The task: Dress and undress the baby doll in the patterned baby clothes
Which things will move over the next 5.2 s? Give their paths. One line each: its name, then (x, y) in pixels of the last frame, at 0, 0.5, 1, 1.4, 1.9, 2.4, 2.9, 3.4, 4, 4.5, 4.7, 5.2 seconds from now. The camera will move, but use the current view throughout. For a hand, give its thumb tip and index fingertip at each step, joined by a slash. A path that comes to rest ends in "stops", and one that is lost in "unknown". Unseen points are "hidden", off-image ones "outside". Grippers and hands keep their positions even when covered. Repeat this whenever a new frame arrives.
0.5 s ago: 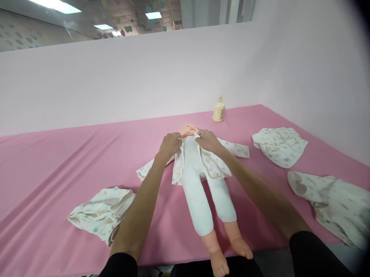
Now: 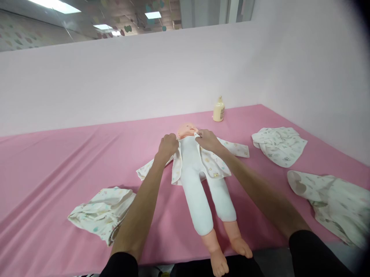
left hand: (174, 141)/(175, 144) (184, 138)/(185, 138) (189, 140)/(191, 139) (187, 139)/(189, 138) (187, 138)/(189, 138) (187, 138)/(189, 138) (187, 137)/(189, 137) (187, 137)/(189, 135) (186, 136)/(184, 144) (186, 137)/(184, 143) (184, 136)/(186, 138) (184, 138)/(189, 138)
right hand: (200, 140)/(203, 139) (197, 139)/(202, 139) (195, 139)/(202, 140) (195, 138)/(197, 142) (194, 136)/(195, 142) (194, 137)/(193, 142) (193, 138)/(188, 140) (194, 141)/(188, 143) (193, 140)/(197, 142) (196, 136)/(203, 138) stops

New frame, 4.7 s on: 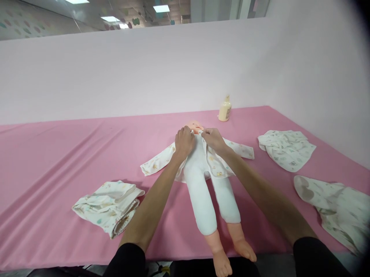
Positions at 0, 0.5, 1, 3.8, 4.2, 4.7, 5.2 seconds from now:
right hand: (203, 135)/(208, 137) (203, 134)/(210, 137) (201, 135)/(205, 137) (197, 138)/(191, 135) (197, 141)/(192, 135) (197, 141)/(191, 133) (200, 138)/(191, 132)

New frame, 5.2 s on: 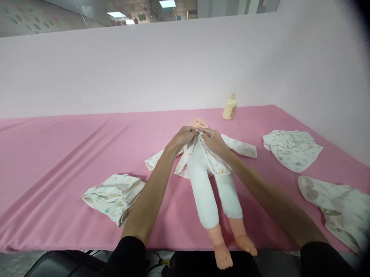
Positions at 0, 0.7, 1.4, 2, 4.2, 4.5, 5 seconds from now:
white patterned long-sleeved baby shirt: (207, 152) (212, 158) (216, 154) (216, 153) (204, 154) stops
left hand: (198, 133)/(197, 136) (186, 139)/(186, 138) (192, 137)/(189, 140) (198, 138)/(198, 142) (199, 139)/(198, 140) (200, 139)/(200, 140) (202, 149)/(201, 148)
right hand: (204, 135)/(196, 129) (209, 143)/(206, 143) (217, 135)/(215, 136) (216, 139)/(217, 142) (206, 139)/(196, 142) (207, 140)/(200, 145) (205, 142)/(212, 143)

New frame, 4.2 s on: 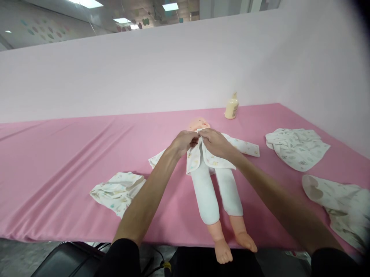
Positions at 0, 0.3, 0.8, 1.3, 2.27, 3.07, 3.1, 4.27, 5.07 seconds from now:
left hand: (199, 137)/(198, 139) (200, 137)/(200, 139) (202, 148)/(202, 146) (199, 145)/(200, 141) (194, 134)/(196, 136) (201, 138)/(203, 139) (201, 138)/(203, 139) (200, 135)/(197, 141) (197, 135)/(199, 136)
right hand: (206, 138)/(197, 141) (208, 139)/(201, 143) (206, 140)/(213, 141) (212, 139)/(211, 139) unknown

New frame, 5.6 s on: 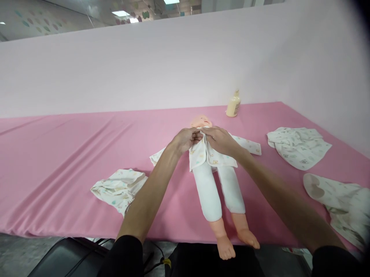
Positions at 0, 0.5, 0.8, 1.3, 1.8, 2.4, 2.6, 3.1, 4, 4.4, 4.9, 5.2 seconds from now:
white patterned long-sleeved baby shirt: (208, 149) (207, 150) (207, 150) (207, 150) (207, 150) (207, 150) (207, 149) (209, 149) (208, 137) (208, 138) (207, 139) (209, 141)
left hand: (200, 132)/(202, 133) (201, 132)/(202, 134) (201, 132)/(201, 134) (202, 132)/(202, 134) (201, 133)/(201, 135) (201, 133)/(200, 135) (204, 133)/(203, 136) (201, 149)/(201, 146) (191, 145)/(192, 146) (197, 145)/(198, 145) (198, 145)/(199, 147) (201, 148)/(203, 146)
right hand: (210, 135)/(200, 137) (210, 135)/(201, 138) (210, 135)/(201, 137) (211, 135)/(198, 132) (212, 134)/(200, 131) (210, 136)/(201, 134) (210, 134)/(204, 129) (209, 139)/(209, 135) (237, 138)/(243, 136) (232, 142)/(240, 139) (229, 143)/(239, 137) (226, 140)/(237, 134)

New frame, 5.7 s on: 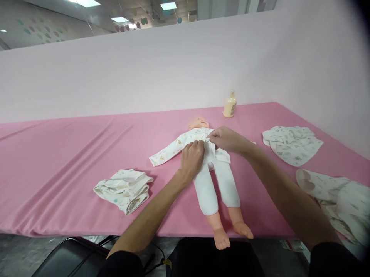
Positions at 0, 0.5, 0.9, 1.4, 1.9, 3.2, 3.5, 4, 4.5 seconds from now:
left hand: (199, 147)/(202, 149) (200, 145)/(201, 149) (197, 141)/(199, 146) (196, 139)/(198, 138) (196, 140)/(199, 139) (194, 142)/(197, 144) (195, 141)/(197, 143) (195, 140)/(197, 141) (195, 144)/(198, 143)
right hand: (213, 144)/(222, 141) (207, 143)/(215, 147) (199, 138)/(198, 139) (197, 138)/(197, 136) (200, 139)/(200, 136) (203, 138)/(201, 136) (202, 137)/(200, 140) (198, 138)/(196, 139) (198, 138)/(199, 142)

